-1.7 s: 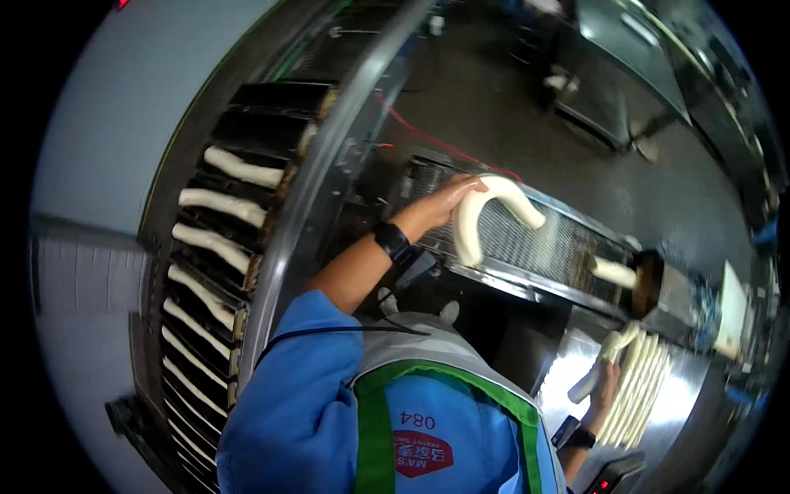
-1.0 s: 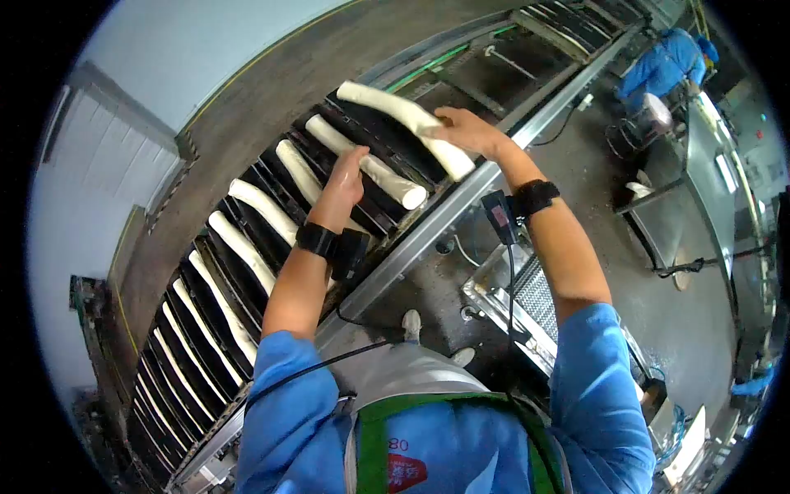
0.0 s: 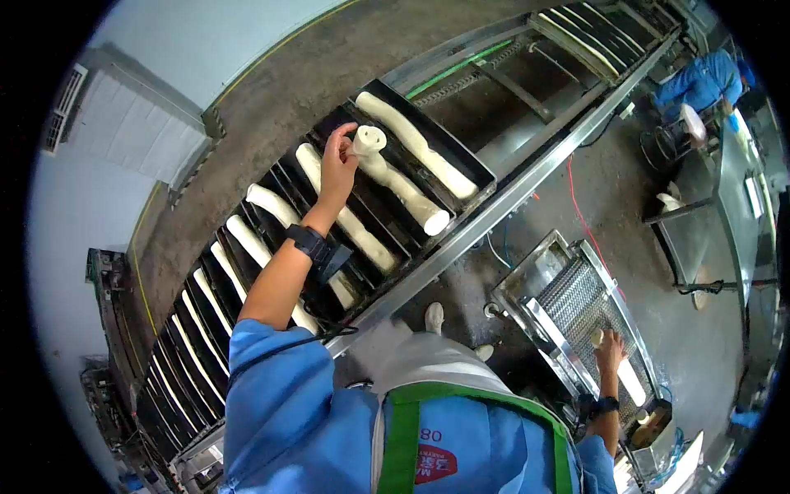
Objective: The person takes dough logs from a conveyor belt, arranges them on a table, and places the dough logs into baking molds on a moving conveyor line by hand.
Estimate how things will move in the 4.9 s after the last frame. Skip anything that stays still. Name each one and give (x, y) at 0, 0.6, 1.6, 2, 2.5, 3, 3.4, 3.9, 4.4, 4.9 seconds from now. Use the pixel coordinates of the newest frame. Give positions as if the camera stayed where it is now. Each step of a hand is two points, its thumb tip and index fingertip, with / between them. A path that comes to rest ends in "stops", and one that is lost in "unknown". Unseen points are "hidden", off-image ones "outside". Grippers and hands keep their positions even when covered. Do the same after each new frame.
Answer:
dough log: (395, 180) (562, 278) outside outside hidden hidden hidden hidden outside outside
dough log: (623, 370) (626, 277) hidden outside hidden hidden hidden hidden outside outside
dough log: hidden hidden (635, 382) (635, 379) (632, 362) (546, 253) (391, 166) (399, 176) hidden hidden
dough log: hidden hidden (587, 491) (587, 491) (587, 491) outside (637, 476) (620, 485) (576, 472) (580, 479)
dough log: hidden hidden hidden hidden (644, 393) (644, 393) (644, 393) (644, 393) (644, 393) (625, 339)
left hand: (354, 157)/(355, 130) (611, 272)/(623, 247) (601, 281)/(605, 267) (624, 378)/(639, 368) (638, 395)/(637, 387) (571, 270)/(558, 212) (419, 170)/(415, 166) (404, 190)/(421, 160) (605, 314)/(615, 298) (627, 369)/(639, 360)
right hand: (597, 350)/(607, 334) (595, 282)/(606, 256) unknown

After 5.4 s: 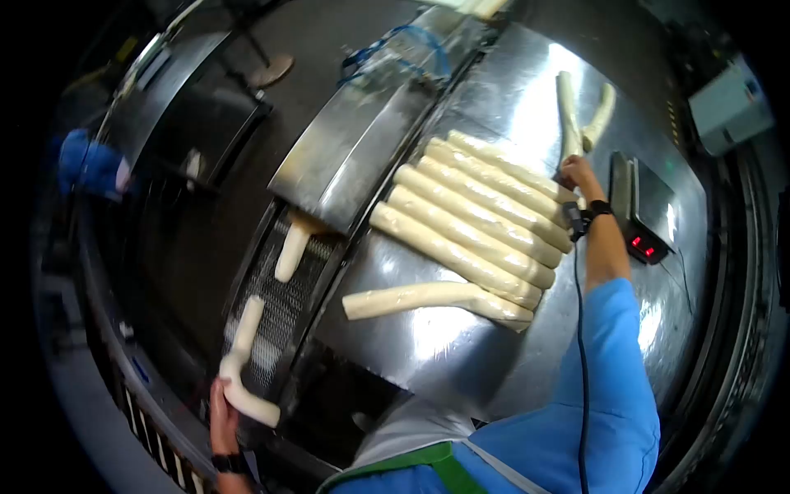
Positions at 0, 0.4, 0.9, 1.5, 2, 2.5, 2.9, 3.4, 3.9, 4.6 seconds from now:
dough log: (570, 126) (572, 112) (583, 116) stops
dough log: (438, 295) (438, 295) (436, 270) stops
dough log: (235, 368) (275, 362) (432, 304) (431, 274) (429, 295) (421, 302) stops
dough log: (293, 251) (293, 251) (293, 251) (279, 268) (273, 291) (372, 296) (564, 58) (612, 111) (589, 123) (589, 123)
dough log: hidden hidden hidden hidden (254, 322) (254, 322) (280, 272) (269, 289) (277, 341) (380, 344)
left hand: (220, 380)/(226, 376) (260, 363)/(264, 348) (449, 344)/(450, 333) (275, 330)/(260, 313) (232, 383)/(236, 372) (348, 388)/(368, 379) (274, 308)/(252, 293) (253, 333)/(236, 322) (299, 335)/(274, 321) (335, 283)/(313, 271)
right hand: (561, 163)/(561, 163) (577, 130)/(572, 125) (401, 313)/(392, 287) (480, 327)/(464, 305) (400, 353)/(387, 330) (382, 402)/(371, 376) (676, 86)/(659, 39) (612, 123)/(623, 93) (329, 344)/(309, 301) (467, 369)/(459, 356)

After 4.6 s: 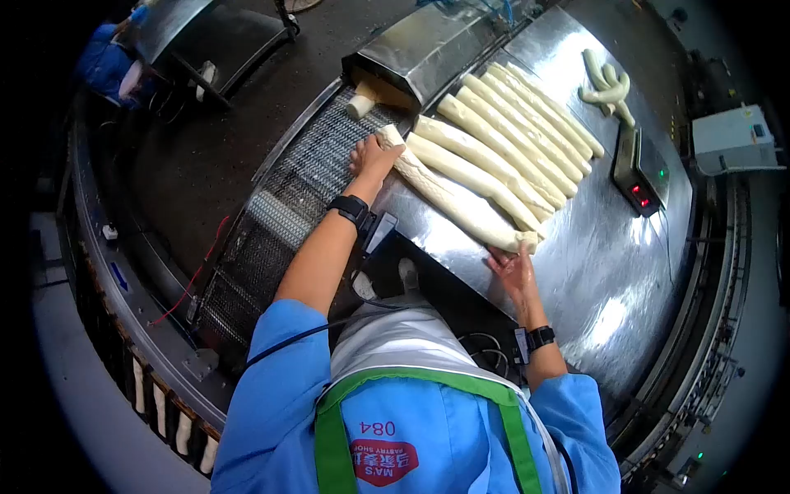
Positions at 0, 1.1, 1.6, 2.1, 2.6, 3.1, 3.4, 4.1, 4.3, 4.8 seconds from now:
dough log: (449, 204) (455, 209) (444, 203) (451, 226) (467, 224) stops
dough log: (362, 103) (362, 103) (362, 103) (294, 170) (240, 181) (449, 117) (613, 76) (657, 78) (657, 78) hidden
dough log: hidden hidden hidden hidden (355, 105) (355, 105) (338, 116) (485, 140) (570, 91) (609, 108)
left hand: (402, 150)/(376, 141) (417, 185)/(418, 164) (355, 164)/(350, 139) (258, 210)/(251, 193) (229, 168)/(228, 154) (354, 150)/(353, 113) (324, 118)/(324, 122) (564, 89)/(561, 87) (471, 91)/(470, 84) (364, 145)/(354, 127)
right hand: (518, 244)/(506, 236) (429, 171)/(438, 159) (451, 143)/(449, 147) (419, 201)/(422, 176) (330, 228)/(321, 177) (470, 133)/(462, 102) (636, 80)/(633, 72) (491, 128)/(477, 105) (607, 84)/(599, 69) (600, 100)/(604, 79)

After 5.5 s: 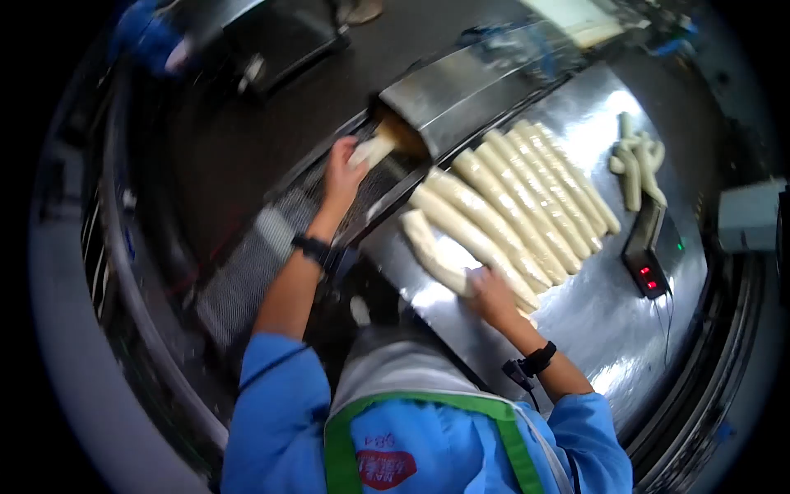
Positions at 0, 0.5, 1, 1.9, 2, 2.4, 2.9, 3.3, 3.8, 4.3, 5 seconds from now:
dough log: (374, 148) (339, 190) (340, 190) (294, 199) (305, 207) (487, 269) (651, 178) (650, 192) hidden hidden hidden
dough log: hidden hidden hidden (418, 220) (418, 220) (418, 220) (418, 220) (352, 206) (303, 224) (467, 348) (640, 189)
dough log: hidden hidden hidden hidden hidden hidden hidden hidden hidden (395, 165) (364, 161)
left hand: (364, 162)/(354, 141) (291, 227)/(282, 210) (317, 221)/(312, 200) (249, 191)/(271, 164) (253, 196)/(279, 169) (483, 266)/(509, 253) (349, 238)/(344, 218) (323, 219)/(311, 195) (292, 232)/(282, 215) (459, 301)/(467, 294) (343, 190)/(329, 170)
right hand: (468, 296)/(468, 271) (463, 301)/(465, 277) (465, 293)/(470, 273) (457, 292)/(468, 272) (453, 297)/(467, 270) (476, 320)/(512, 261) (648, 189)/(654, 175) (567, 250)/(576, 225) (492, 307)/(496, 277) (461, 266)/(461, 233) (642, 204)/(654, 177)

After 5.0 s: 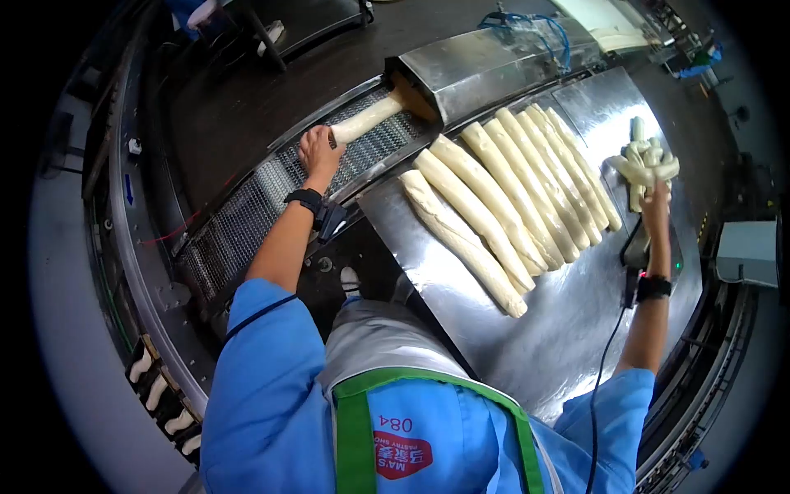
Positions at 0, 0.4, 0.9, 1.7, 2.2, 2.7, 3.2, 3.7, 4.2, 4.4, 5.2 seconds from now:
dough log: (492, 200) (492, 200) (492, 200) (492, 200) (492, 200) (492, 200) (492, 200) (492, 200) (496, 187) (498, 195) outside
dough log: (478, 216) (478, 216) (478, 216) (479, 210) (442, 246) (186, 486) (252, 472) (237, 466) stops
dough log: (462, 243) (462, 243) (462, 243) (454, 227) (429, 237) outside (274, 491) outside outside stops
dough log: (365, 120) (379, 140) (562, 177) hidden hidden hidden hidden hidden hidden hidden hidden
dough log: hidden hidden hidden (366, 113) (366, 113) (366, 113) (366, 113) (366, 113) (296, 160) (286, 172) outside
dough log: (516, 194) (516, 194) (516, 194) (516, 194) (516, 194) (516, 194) (516, 194) (516, 194) (516, 194) (524, 186) (164, 485)
left hand: (341, 149)/(329, 128) (367, 162)/(357, 154) (407, 214)/(411, 193) (465, 224)/(457, 221) (434, 250)/(424, 235) outside outside outside (265, 212)/(250, 184) (274, 201)/(265, 189) outside
right hand: (642, 194)/(656, 169) (419, 189)/(421, 139) (582, 150)/(579, 132) (488, 285)/(490, 247) (429, 291)/(447, 246) outside (268, 492)/(255, 490) (256, 481)/(247, 482) (513, 238)/(529, 211) (513, 257)/(526, 226) outside/(178, 485)

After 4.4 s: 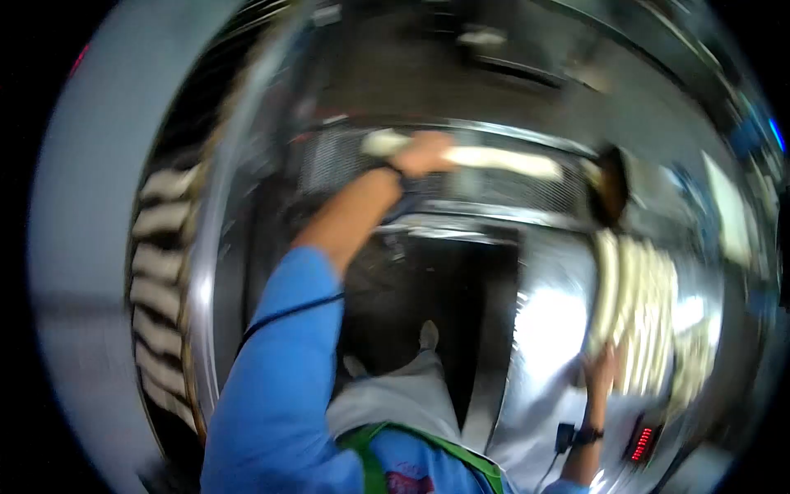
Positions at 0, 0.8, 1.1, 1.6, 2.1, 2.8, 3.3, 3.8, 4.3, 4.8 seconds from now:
dough log: (605, 303) (105, 364) (147, 457) (188, 453) hidden hidden hidden hidden hidden hidden
dough log: (459, 156) outside outside outside (152, 322) (711, 315) hidden hidden hidden hidden
dough log: (626, 309) (96, 309) (138, 460) (171, 428) (117, 399) hidden hidden hidden hidden hidden
dough log: hidden hidden hidden hidden (294, 111) (494, 76) (589, 56) hidden (709, 284) (697, 237)
dough log: hidden hidden hidden hidden hidden (637, 89) (637, 89) (543, 106) (584, 89) (685, 215)
left hand: (454, 170)/(451, 154) outside outside outside (124, 328)/(133, 301) (443, 92)/(433, 71) (529, 72)/(533, 67) (500, 100)/(512, 83) (564, 73)/(571, 79) (639, 168)/(642, 171)
right hand: (582, 358)/(607, 340) (106, 370)/(117, 329) (144, 458)/(138, 445) (207, 446)/(197, 441) (170, 347)/(152, 301) (712, 293)/(729, 287) (559, 138)/(593, 102) unknown

